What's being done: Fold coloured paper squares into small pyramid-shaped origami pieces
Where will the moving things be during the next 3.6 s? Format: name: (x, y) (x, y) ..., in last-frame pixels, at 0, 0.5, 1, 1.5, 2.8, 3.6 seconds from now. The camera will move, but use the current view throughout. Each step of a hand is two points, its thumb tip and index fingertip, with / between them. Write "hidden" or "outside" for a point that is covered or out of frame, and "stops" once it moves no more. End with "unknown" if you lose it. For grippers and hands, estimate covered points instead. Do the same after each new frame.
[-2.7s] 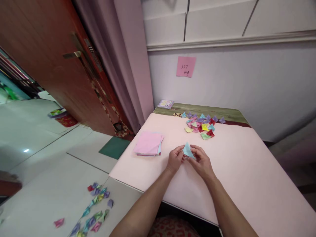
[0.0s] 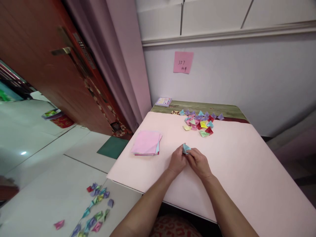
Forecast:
left hand: (184, 156)/(187, 145) (187, 158)/(190, 147) (185, 154)/(188, 156) (190, 159)/(189, 159) (187, 150)/(186, 153) (191, 156)/(190, 151)
right hand: (188, 154)/(184, 152) (189, 155)/(186, 154) (188, 158)/(187, 152) (189, 155)/(190, 159) (192, 150)/(193, 155) (193, 148)/(194, 149)

